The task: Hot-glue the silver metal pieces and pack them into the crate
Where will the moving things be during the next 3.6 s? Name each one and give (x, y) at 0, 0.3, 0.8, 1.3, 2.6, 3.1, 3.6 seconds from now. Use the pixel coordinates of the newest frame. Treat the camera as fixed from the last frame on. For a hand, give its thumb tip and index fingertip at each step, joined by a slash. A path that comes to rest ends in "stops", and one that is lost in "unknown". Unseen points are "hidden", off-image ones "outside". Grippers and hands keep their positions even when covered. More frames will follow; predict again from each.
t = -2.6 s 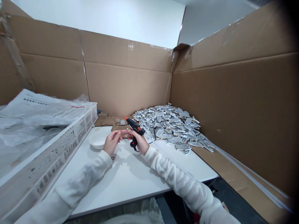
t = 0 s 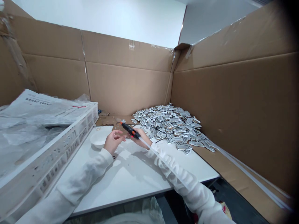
black and orange hot glue gun: (131, 131) (131, 131) (130, 131) (135, 125) (134, 132) stops
small clear plastic bag: hidden hidden hidden hidden hidden (32, 141) (59, 123)
right hand: (129, 136)/(129, 137) (129, 137)/(129, 138) (129, 137)/(130, 137) (132, 131)/(133, 130) (131, 136)/(131, 134) (129, 136)/(132, 137) (130, 135)/(133, 136)

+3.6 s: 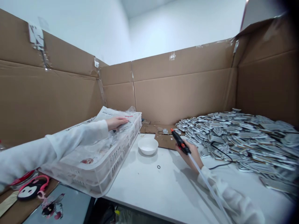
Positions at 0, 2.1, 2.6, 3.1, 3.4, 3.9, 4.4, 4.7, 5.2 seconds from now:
black and orange hot glue gun: (181, 143) (176, 149) (176, 148) (176, 148) (176, 148) (182, 141) (182, 141) stops
small clear plastic bag: hidden (116, 136) (116, 136) (111, 132) (115, 125) (162, 172) (183, 178) (184, 178) (182, 173)
left hand: (130, 120)/(131, 122) (112, 140)/(115, 141) (114, 141)/(112, 140) (115, 130)/(111, 131) (122, 119)/(121, 122) (179, 165)/(171, 166) (189, 168)/(189, 168) (189, 194)/(184, 191) (177, 181)/(173, 181)
right hand: (176, 145)/(179, 147) (172, 152)/(175, 152) (172, 151)/(175, 152) (172, 152)/(175, 152) (172, 151)/(175, 153) (178, 144)/(180, 146) (179, 144)/(180, 145) (182, 141)/(182, 144) (181, 142)/(181, 143)

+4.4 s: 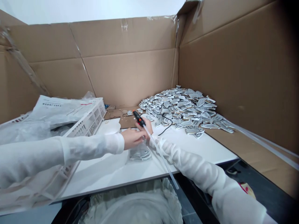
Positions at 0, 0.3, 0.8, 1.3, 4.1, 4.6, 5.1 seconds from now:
black and orange hot glue gun: (139, 119) (141, 117) (140, 118) (140, 119) (132, 156) (145, 108) (142, 122)
small clear plastic bag: (139, 150) (140, 149) (140, 146) (141, 143) hidden hidden hidden
small clear plastic bag: hidden hidden hidden hidden (69, 126) (114, 120) (135, 137)
left hand: (143, 141)/(144, 141) (144, 160)/(140, 159) (136, 153)/(133, 155) (134, 141)/(132, 143) (72, 129)/(69, 125) (114, 125)/(114, 118) (134, 141)/(135, 133)
right hand: (136, 123)/(138, 124) (138, 120)/(139, 122) (138, 121)/(138, 122) (137, 122)/(139, 124) (133, 162)/(131, 154) (138, 114)/(138, 116) (137, 127)/(138, 129)

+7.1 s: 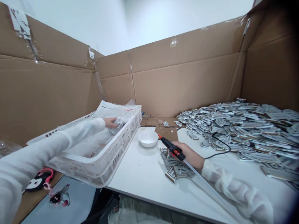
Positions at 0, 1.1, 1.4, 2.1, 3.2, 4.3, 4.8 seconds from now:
black and orange hot glue gun: (172, 149) (185, 135) (182, 136) (173, 139) (171, 138) (186, 128) (187, 129)
small clear plastic bag: hidden (173, 147) (168, 128) (121, 112) hidden hidden hidden
right hand: (171, 154)/(171, 153) (180, 139)/(182, 140) (178, 140)/(180, 141) (169, 146)/(173, 143) (167, 144)/(169, 143) (179, 130)/(182, 131) (179, 130)/(182, 131)

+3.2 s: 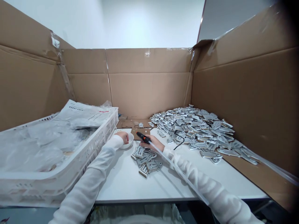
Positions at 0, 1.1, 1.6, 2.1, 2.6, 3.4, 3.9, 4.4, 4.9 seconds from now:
black and orange hot glue gun: (144, 138) (156, 129) (156, 130) (158, 127) (151, 132) (152, 132) (152, 132) (152, 132) (161, 127)
flat arched silver piece: hidden (145, 134) (145, 134) (139, 131) (138, 130) (139, 130) stops
left hand: (128, 144)/(127, 142) (143, 132)/(141, 132) (144, 133)/(142, 131) (143, 131)/(140, 134) (142, 132)/(139, 132) (143, 132)/(141, 131) (144, 132)/(141, 132) (143, 132)/(140, 132) (138, 129)/(136, 132)
right hand: (140, 144)/(142, 143) (150, 131)/(153, 131) (150, 131)/(152, 131) (153, 127)/(149, 134) (150, 129)/(148, 137) (151, 129)/(153, 141) (151, 128)/(154, 141) (151, 129)/(153, 141) (160, 123)/(157, 133)

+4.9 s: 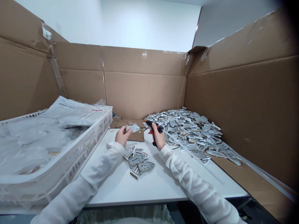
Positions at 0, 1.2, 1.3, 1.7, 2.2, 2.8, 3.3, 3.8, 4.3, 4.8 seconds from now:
black and orange hot glue gun: (155, 128) (145, 133) (145, 133) (146, 132) (146, 132) (149, 130) (147, 130) (160, 123) (167, 129) (164, 123)
flat arched silver piece: (133, 128) (133, 134) (133, 134) (133, 133) (133, 133) (131, 133) (137, 134) (148, 128) hidden hidden
left hand: (132, 129)/(129, 133) (133, 130)/(133, 131) (133, 130)/(133, 131) (133, 129)/(133, 130) (133, 129)/(133, 130) (133, 130)/(132, 131) (137, 134)/(138, 136) (134, 132)/(136, 131) (147, 157)/(143, 151) (147, 159)/(146, 153)
right hand: (154, 124)/(150, 134) (144, 132)/(142, 136) (144, 131)/(142, 135) (144, 131)/(142, 134) (144, 131)/(143, 137) (146, 130)/(146, 134) (143, 133)/(144, 136) (155, 125)/(155, 128) (164, 130)/(167, 131) (159, 124)/(161, 127)

